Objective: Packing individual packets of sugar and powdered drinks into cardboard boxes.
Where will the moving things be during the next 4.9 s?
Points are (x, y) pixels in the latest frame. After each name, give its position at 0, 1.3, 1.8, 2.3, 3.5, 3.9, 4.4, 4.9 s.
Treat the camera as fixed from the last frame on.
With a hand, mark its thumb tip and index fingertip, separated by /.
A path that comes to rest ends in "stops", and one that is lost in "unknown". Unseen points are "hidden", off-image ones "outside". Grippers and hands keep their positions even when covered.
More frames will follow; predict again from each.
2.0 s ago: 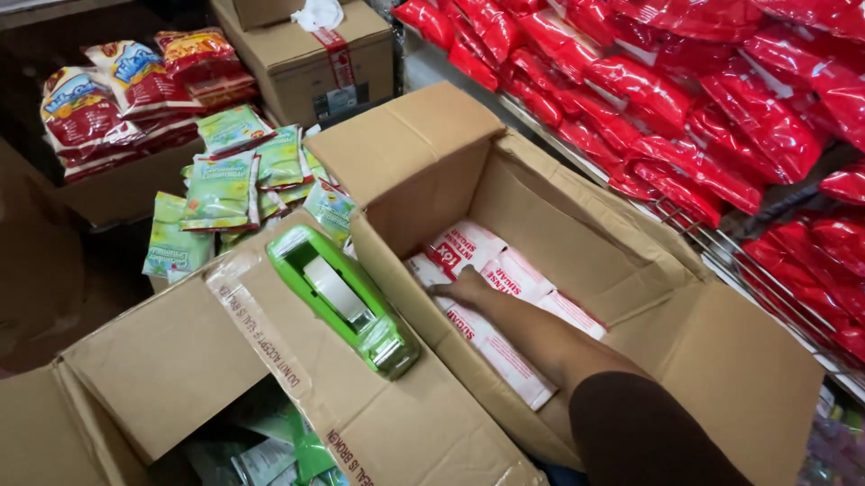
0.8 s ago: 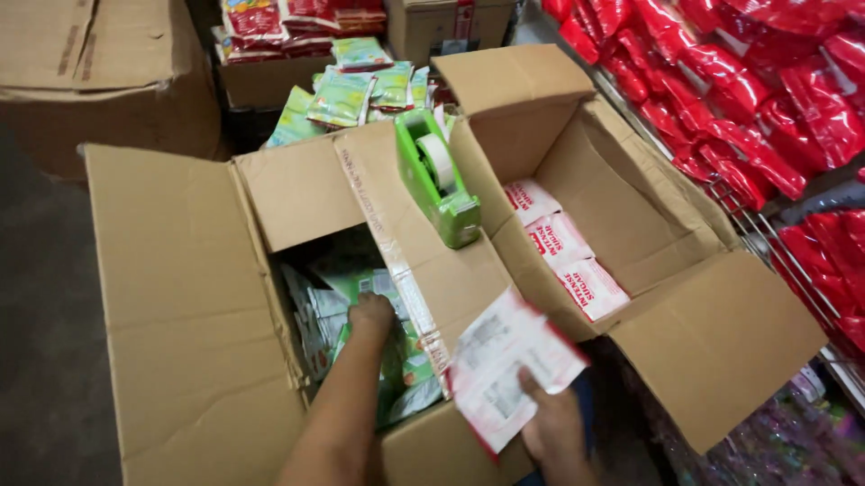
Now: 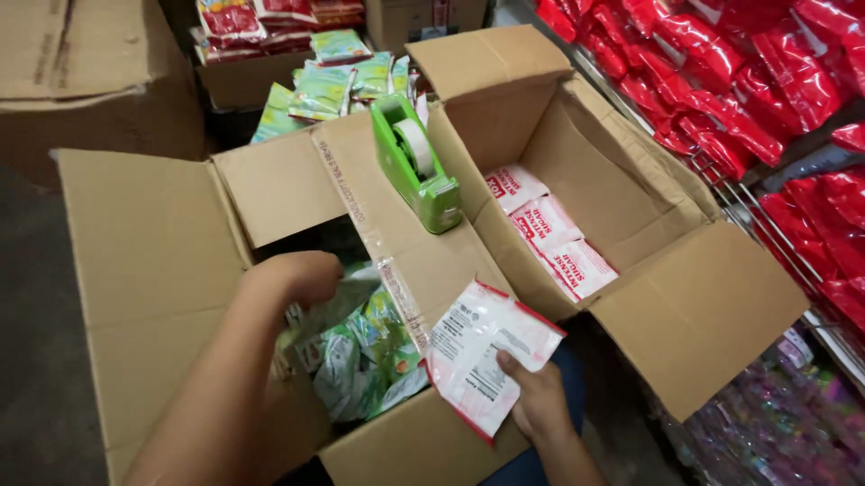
white and red sugar packet: (487, 355) (490, 383) (474, 389) (473, 396) (511, 354) (542, 343) (562, 374) (536, 405)
green cucumber lemonade packet: (328, 311) (418, 398) (479, 324) (488, 339) (444, 405) (432, 389) (422, 379) (432, 381)
left hand: (320, 295)/(328, 291) (415, 338)/(400, 337) (439, 364)/(431, 351) (441, 379)/(434, 359) (412, 455)/(441, 395) (387, 381)/(395, 377) (385, 350)/(399, 346) (387, 351)/(398, 346)
right hand: (500, 357)/(498, 337) (482, 453)/(461, 390) (495, 381)/(514, 322) (531, 349)/(542, 327) (536, 364)/(535, 337) (580, 356)/(570, 327) (616, 373)/(616, 342) (572, 390)/(569, 374)

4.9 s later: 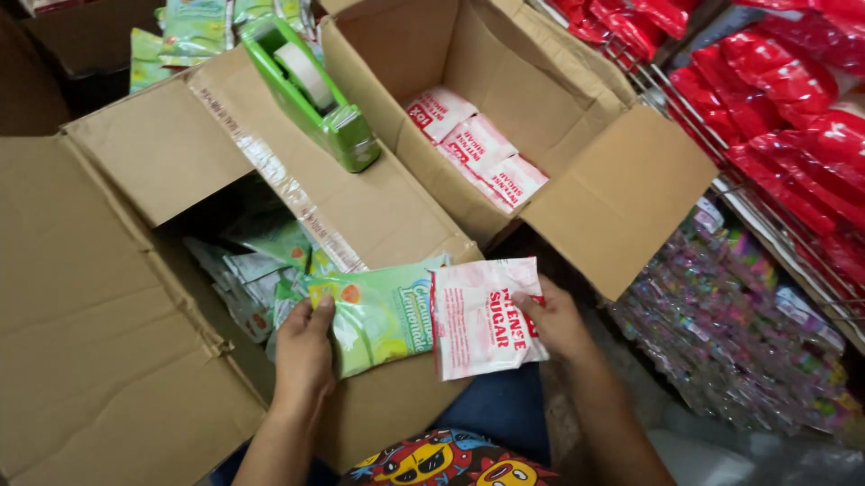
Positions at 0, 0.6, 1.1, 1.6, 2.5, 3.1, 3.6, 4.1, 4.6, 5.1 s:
white and red sugar packet: (488, 317) (493, 311) (449, 324) (418, 255) (446, 332) (445, 333) (448, 333) (447, 331) hidden hidden
green cucumber lemonade packet: (381, 316) (379, 314) (458, 411) (414, 318) (399, 321) (395, 320) (398, 322) (402, 337) (411, 347) (408, 349)
strip of clear tape: hidden hidden hidden hidden hidden hidden (359, 129) (366, 285) (380, 295) (378, 296)
left hand: (327, 297)/(339, 290) (342, 291)/(344, 286) (428, 406)/(445, 402) (347, 303)/(343, 283) (384, 311)/(360, 307) (373, 310)/(361, 317) (373, 308)/(361, 321) (386, 310)/(352, 303) (384, 316)/(332, 239) (385, 307)/(380, 296)
right hand: (519, 296)/(514, 283) (533, 285)/(538, 253) (487, 293)/(471, 288) (486, 333)/(461, 257) (408, 254)/(412, 263) (342, 92)/(352, 119) (369, 132)/(367, 145) (376, 227)/(354, 214) (390, 269)/(372, 233) (394, 289)/(390, 232)

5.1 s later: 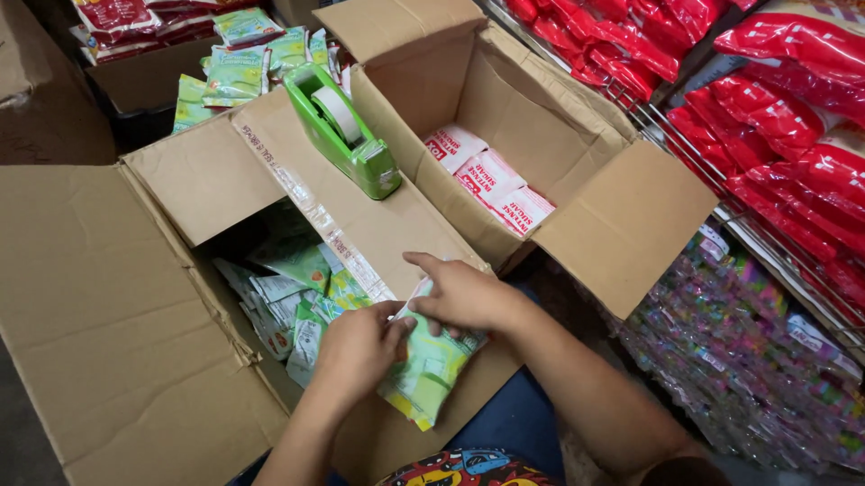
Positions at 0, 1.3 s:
green cucumber lemonade packet: (430, 362) (422, 334)
left hand: (409, 321)/(404, 312) (405, 317)/(367, 308)
right hand: (418, 306)/(414, 253) (372, 125)/(385, 142)

